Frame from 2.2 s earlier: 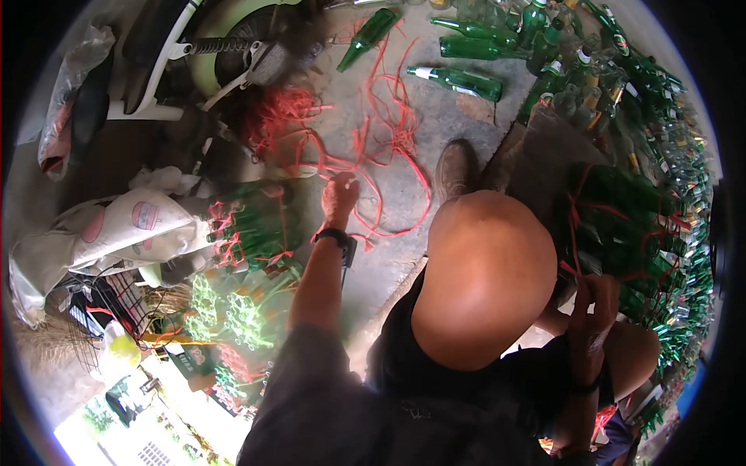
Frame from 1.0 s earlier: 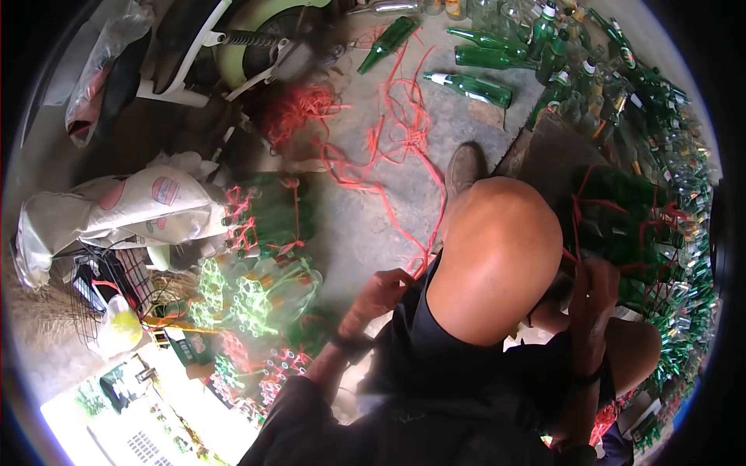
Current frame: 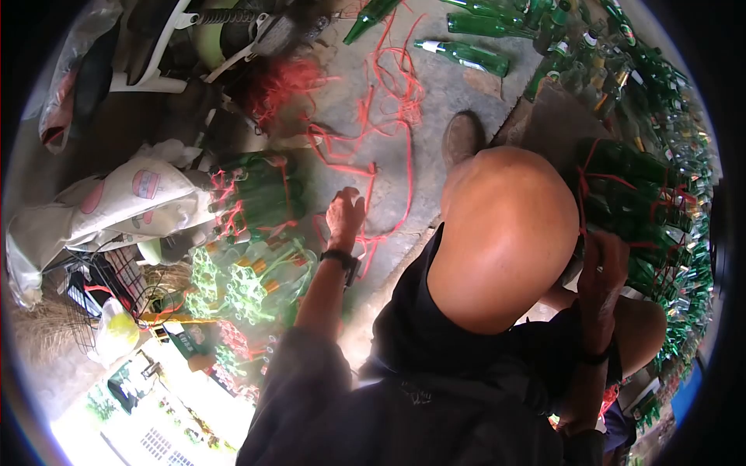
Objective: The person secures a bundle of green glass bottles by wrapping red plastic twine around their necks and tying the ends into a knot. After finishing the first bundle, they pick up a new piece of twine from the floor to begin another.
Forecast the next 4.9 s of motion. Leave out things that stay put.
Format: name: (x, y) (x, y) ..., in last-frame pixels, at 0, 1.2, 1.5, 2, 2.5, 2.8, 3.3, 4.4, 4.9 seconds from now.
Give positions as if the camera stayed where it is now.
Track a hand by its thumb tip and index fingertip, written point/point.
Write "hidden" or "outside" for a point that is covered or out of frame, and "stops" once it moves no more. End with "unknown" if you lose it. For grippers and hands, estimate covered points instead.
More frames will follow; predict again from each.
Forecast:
long red plastic twine with knotted end: (369, 192) (373, 174) (386, 151) (595, 223) (651, 309) (650, 309) (641, 285) (627, 273) (638, 271)
red plastic bottle-binding twine: (583, 212) (584, 219) (580, 230) (599, 260) (650, 303) (650, 326) (658, 298) (643, 276) (651, 300)
left hand: (360, 198)/(355, 194) (374, 184)/(375, 185) (392, 173)/(390, 169) (542, 214)/(543, 196) (645, 315)/(650, 308) (636, 297)/(644, 295) (636, 291)/(638, 274) (631, 280)/(632, 276) (625, 259)/(623, 255)
right hand: (593, 241)/(593, 240) (595, 243)/(595, 242) (595, 247)/(595, 241) (603, 272)/(612, 267) (633, 299)/(662, 270) (646, 302)/(653, 290) (646, 288)/(642, 284) (628, 273)/(630, 269) (623, 285)/(633, 293)

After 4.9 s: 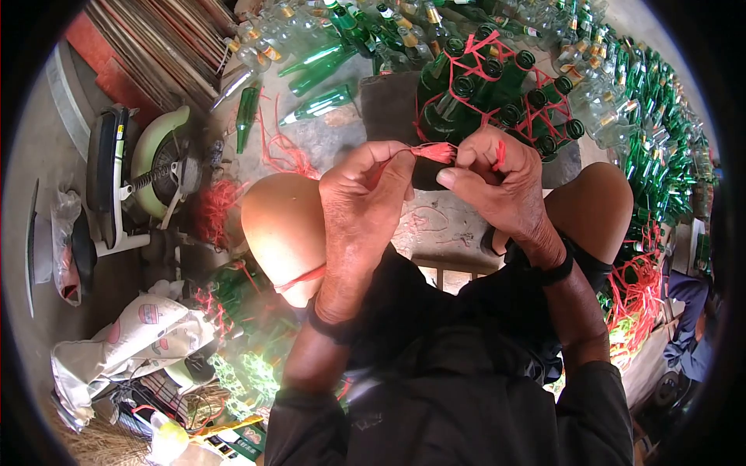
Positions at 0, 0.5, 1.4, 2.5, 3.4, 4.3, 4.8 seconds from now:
long red plastic twine with knotted end: (427, 151) (431, 157) (427, 162) (303, 279) stops
red plastic bottle-binding twine: (500, 155) (484, 160) (463, 169) (447, 174) (442, 180) (460, 173) (448, 182)
left hand: (410, 157)/(413, 155) (424, 163)/(428, 161) (426, 170)/(429, 167) (422, 178)/(431, 170) (419, 184)/(425, 180) stops
right hand: (444, 174)/(466, 170) (443, 167)/(445, 160) (442, 172)/(441, 163) (445, 178)/(445, 170) (443, 184)/(444, 178) stops

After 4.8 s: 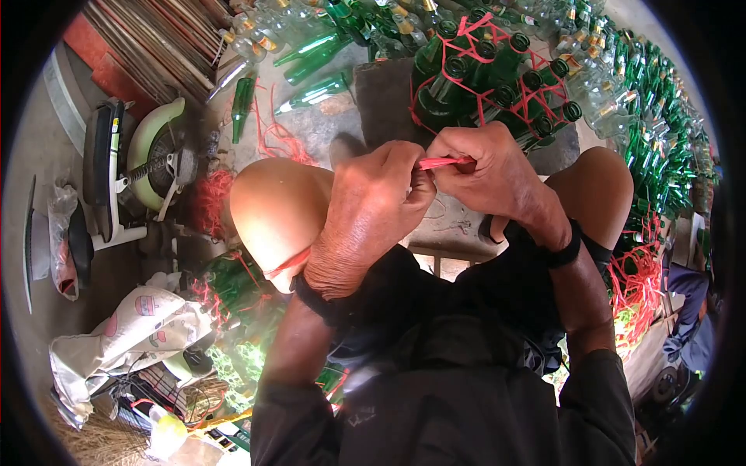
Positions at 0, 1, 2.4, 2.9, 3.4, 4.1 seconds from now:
long red plastic twine with knotted end: (291, 263) (291, 264) (291, 263) (290, 263) (291, 263) (431, 180)
red plastic bottle-binding twine: (442, 162) (442, 164) (439, 163) (441, 164) (454, 155) (475, 167)
left hand: (417, 165)/(419, 154) (422, 172)/(426, 160) (421, 174)/(419, 164) (423, 175)/(415, 171) (423, 173)/(419, 169) (431, 167)/(431, 163)

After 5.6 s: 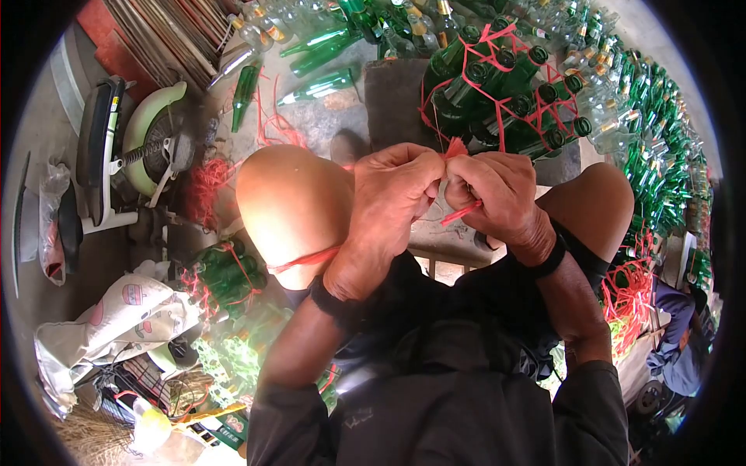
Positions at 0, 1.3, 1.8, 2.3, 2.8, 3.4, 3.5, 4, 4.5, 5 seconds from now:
long red plastic twine with knotted end: (452, 149) (314, 259) (310, 258) (308, 257) (303, 259) (305, 259) (305, 259) (310, 258) (315, 255) (316, 255)
red plastic bottle-binding twine: (462, 213) (478, 166) (467, 153) (466, 150) (467, 144) (467, 145) (469, 145) (463, 148) (460, 147) (475, 143)
left hand: (439, 166)/(440, 171) (442, 165)/(442, 156) (436, 171)/(446, 157) (444, 165)/(443, 154) (440, 168)/(441, 161) (441, 161)/(445, 155) (442, 165)/(443, 160) (439, 171)/(449, 156) (441, 168)/(439, 161) (446, 164)/(449, 158)
right hand: (461, 189)/(456, 163) (458, 166)/(464, 159) (457, 164)/(461, 158) (463, 164)/(461, 158) (464, 160)/(467, 159) (463, 162)/(464, 162) (464, 162)/(463, 160) (465, 161)/(470, 161) (458, 162)/(462, 158) (469, 158)/(470, 161)

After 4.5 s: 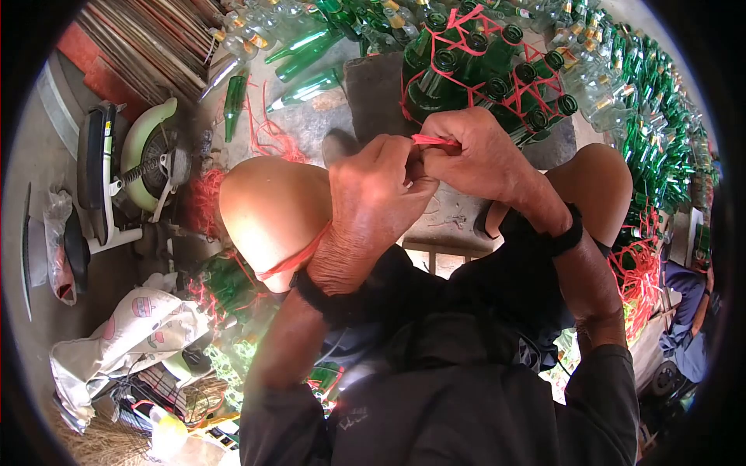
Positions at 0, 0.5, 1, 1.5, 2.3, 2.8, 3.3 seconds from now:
long red plastic twine with knotted end: (296, 260) (296, 260) (443, 162) (443, 153) (436, 137) (429, 128) (428, 131)
red plastic bottle-binding twine: (432, 140) (448, 133) (475, 124) (486, 128) (485, 109) (496, 123) (486, 129)
left hand: (415, 163)/(411, 157) (418, 159)/(418, 153) (427, 152)/(431, 151) (432, 146)/(437, 137) (432, 152)/(431, 144) (417, 140)/(418, 130) (426, 149)/(425, 134)
right hand: (432, 155)/(437, 151) (443, 150)/(445, 152) (451, 145)/(449, 151) (458, 141)/(460, 144) (453, 130)/(446, 130) (453, 149)/(459, 143) (450, 141)/(447, 133)

